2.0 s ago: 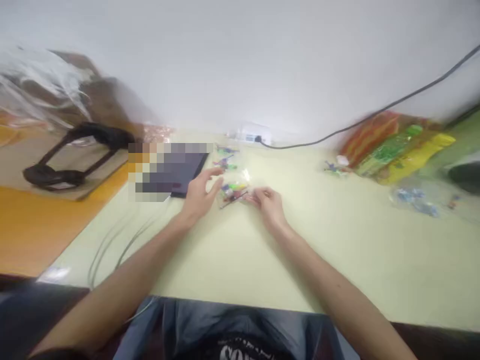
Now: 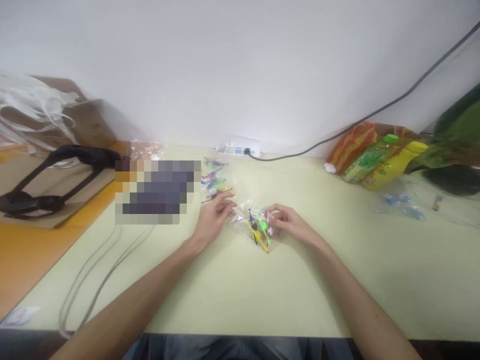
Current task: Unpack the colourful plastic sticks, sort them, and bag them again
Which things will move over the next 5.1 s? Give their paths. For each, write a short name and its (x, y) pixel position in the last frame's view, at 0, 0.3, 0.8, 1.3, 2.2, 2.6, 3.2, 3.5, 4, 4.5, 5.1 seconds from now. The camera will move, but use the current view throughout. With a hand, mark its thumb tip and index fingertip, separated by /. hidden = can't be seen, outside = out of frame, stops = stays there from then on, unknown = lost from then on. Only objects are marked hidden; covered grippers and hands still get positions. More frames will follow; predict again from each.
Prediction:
clear plastic bag: (253, 225) (255, 231) (258, 228) (263, 244) (253, 231) (256, 228) (256, 226) (256, 227) (257, 230) (267, 234) (204, 231)
yellow plastic stick: (259, 240) (262, 246) (268, 239) (261, 235) (256, 218) (260, 215) (261, 215) (260, 217) (264, 221) (268, 226) (263, 231)
black plastic stick: (252, 226) (257, 233) (259, 231) hidden hidden hidden hidden hidden hidden hidden (270, 221)
green plastic stick: (262, 222) (266, 231) (266, 227) (265, 235) (263, 227) (262, 224) (263, 224) (262, 224) (260, 231) (279, 245) (281, 232)
white plastic stick: hidden hidden hidden (267, 247) (251, 233) hidden hidden hidden hidden hidden (270, 245)
blue plastic stick: hidden hidden hidden (273, 227) (273, 219) (271, 216) (271, 216) (270, 216) (268, 223) (284, 237) (286, 225)
left hand: (235, 205)/(234, 197) (236, 206)/(235, 200) (236, 208)/(234, 201) (243, 216)/(245, 205) (255, 249)/(259, 217) (252, 239)/(255, 228) (252, 235)/(255, 228) (253, 236)/(255, 228) (253, 229)/(257, 224) (271, 213)/(273, 209) (186, 244)/(194, 237)
right hand: (266, 221)/(264, 217) (271, 229)/(269, 223) (279, 229)/(272, 209) (279, 243)/(279, 242) (257, 255)/(256, 235) (256, 265)/(264, 243) (254, 266)/(260, 248) (255, 267)/(261, 247) (283, 265)/(288, 255) (318, 252)/(317, 244) (274, 238)/(277, 209)

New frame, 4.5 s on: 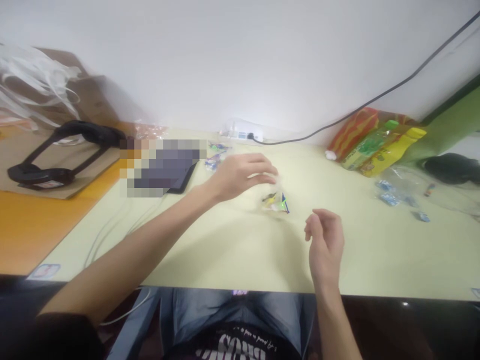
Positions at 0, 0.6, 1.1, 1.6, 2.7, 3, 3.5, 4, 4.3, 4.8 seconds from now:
clear plastic bag: (273, 194) (213, 200) (214, 218) hidden (211, 198) (192, 203) stops
green plastic stick: (283, 204) (282, 205) hidden hidden hidden (283, 210) (282, 209) (278, 215) (289, 211) (292, 206)
white plastic stick: hidden (272, 218) (272, 218) (272, 218) (272, 218) (272, 218) (272, 218) (269, 217) (275, 210) (282, 214)
red plastic stick: hidden (271, 212) (271, 212) (271, 212) (271, 212) (271, 212) (271, 212) (274, 212) (278, 211) (284, 209)
left hand: (275, 181)/(277, 180) (195, 211)/(202, 206) (226, 214)/(224, 190) (230, 221)/(233, 197) (221, 212)/(231, 198) (262, 211)/(268, 198) (262, 207)/(265, 203) (261, 207)/(262, 208) (260, 205)/(259, 207) (255, 200)/(255, 203)
right hand: (316, 217)/(315, 214) (275, 212)/(278, 187) (261, 222)/(257, 204) (261, 222)/(258, 205) (264, 217)/(264, 195) (296, 196)/(289, 191) (289, 203)/(283, 197) (266, 222)/(263, 202) (277, 212)/(275, 202) (277, 220)/(279, 196)

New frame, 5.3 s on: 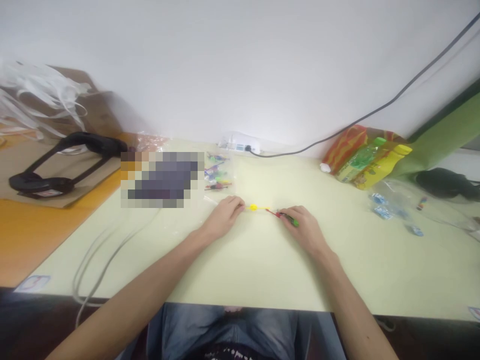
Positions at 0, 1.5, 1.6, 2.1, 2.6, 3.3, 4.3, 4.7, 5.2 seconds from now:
yellow plastic stick: (256, 208) (250, 228) (248, 230) (244, 214) (251, 215) (246, 213) (244, 210) stops
green plastic stick: (293, 220) (295, 220) (295, 221) (297, 226) (298, 231) stops
left hand: (243, 207)/(244, 211) (250, 229)/(255, 224) (250, 230)/(257, 226) (247, 215)/(252, 205) (248, 214)/(252, 206) (250, 216)/(248, 210) (249, 214)/(246, 212) stops
right hand: (284, 218)/(279, 215) (286, 218)/(286, 213) (283, 220)/(283, 218) (261, 206)/(259, 208) (248, 214)/(249, 209) (246, 218)/(248, 212) (250, 215)/(249, 224) stops

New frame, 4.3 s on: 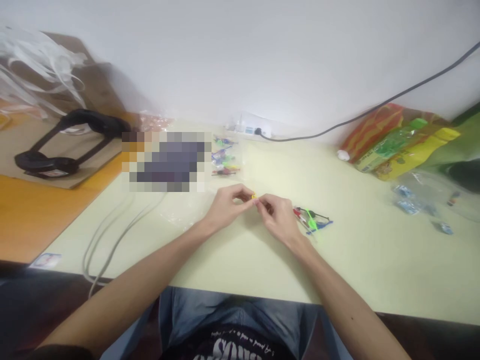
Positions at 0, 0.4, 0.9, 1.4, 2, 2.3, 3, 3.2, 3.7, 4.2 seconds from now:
yellow plastic stick: (254, 198) (254, 198) (255, 198) (271, 201) (254, 211) (247, 211) (247, 211) (247, 211) (247, 211) hidden
black plastic stick: (315, 214) (315, 214) (315, 214) (315, 214) (315, 214) (315, 214) (315, 210) (324, 199) (274, 200) (273, 200)
left hand: (259, 202)/(255, 199) (257, 201)/(252, 201) (259, 201)/(252, 200) (250, 201)/(247, 197) (253, 214)/(254, 204) (258, 216)/(258, 205) (255, 216)/(256, 212) (254, 216)/(255, 211) (258, 215)/(259, 199) (273, 209)/(270, 204)
right hand: (260, 203)/(257, 212) (260, 203)/(255, 210) (261, 204)/(255, 211) (272, 204)/(272, 211) (272, 193)/(274, 209) (315, 194)/(314, 198) (326, 212)/(323, 216) (344, 205)/(338, 207) (279, 214)/(287, 218) (273, 214)/(273, 212)

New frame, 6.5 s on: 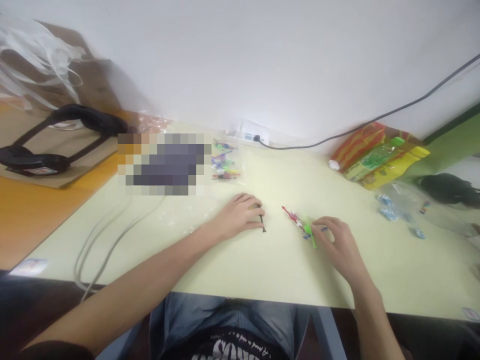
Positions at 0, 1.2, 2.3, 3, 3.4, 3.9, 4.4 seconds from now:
green plastic stick: (310, 231) (312, 226) (279, 220) (311, 201) (276, 216) (270, 213) (271, 212)
left hand: (263, 227)/(263, 218) (266, 218)/(270, 217) (279, 234)/(279, 222) (265, 213)/(267, 211) (270, 219)/(276, 213) (267, 225)/(273, 210) (256, 216)/(260, 207)
right hand: (312, 228)/(311, 228) (314, 227)/(315, 229) (280, 227)/(277, 223) (306, 214)/(304, 223) (276, 227)/(279, 238) (272, 222)/(276, 231) (276, 222)/(275, 223)

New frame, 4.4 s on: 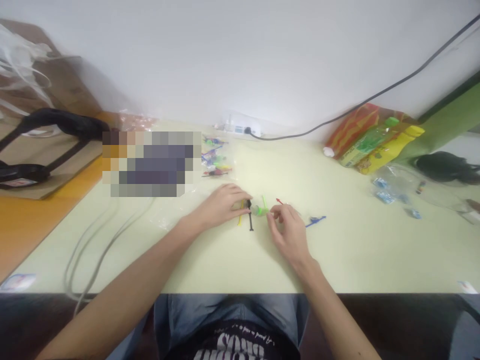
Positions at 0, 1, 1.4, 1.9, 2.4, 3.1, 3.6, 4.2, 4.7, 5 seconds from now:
green plastic stick: (265, 206) (271, 219) stops
white plastic stick: (289, 209) (289, 209) (293, 211) (300, 209) (311, 206) (269, 212) (269, 210) (272, 211) stops
red plastic stick: (280, 202) (280, 202) (280, 202) (280, 202) (280, 202) (280, 202) (280, 202) (280, 202) (289, 208) (291, 208)
left hand: (250, 211)/(254, 202) (256, 216)/(259, 201) (260, 213)/(263, 205) (257, 208)/(261, 201) (259, 208)/(266, 200) (268, 218)/(271, 210) (269, 216)/(268, 213) (275, 208)/(275, 208) (268, 215)/(272, 212) (276, 211)/(280, 203)
right hand: (271, 216)/(270, 217) (301, 211)/(301, 202) (289, 212)/(288, 206) (294, 205)/(290, 208) (322, 194)/(315, 196) (272, 212)/(270, 208) (282, 216)/(279, 227) (281, 220)/(281, 230) (289, 208)/(291, 214) (291, 209)/(286, 206)

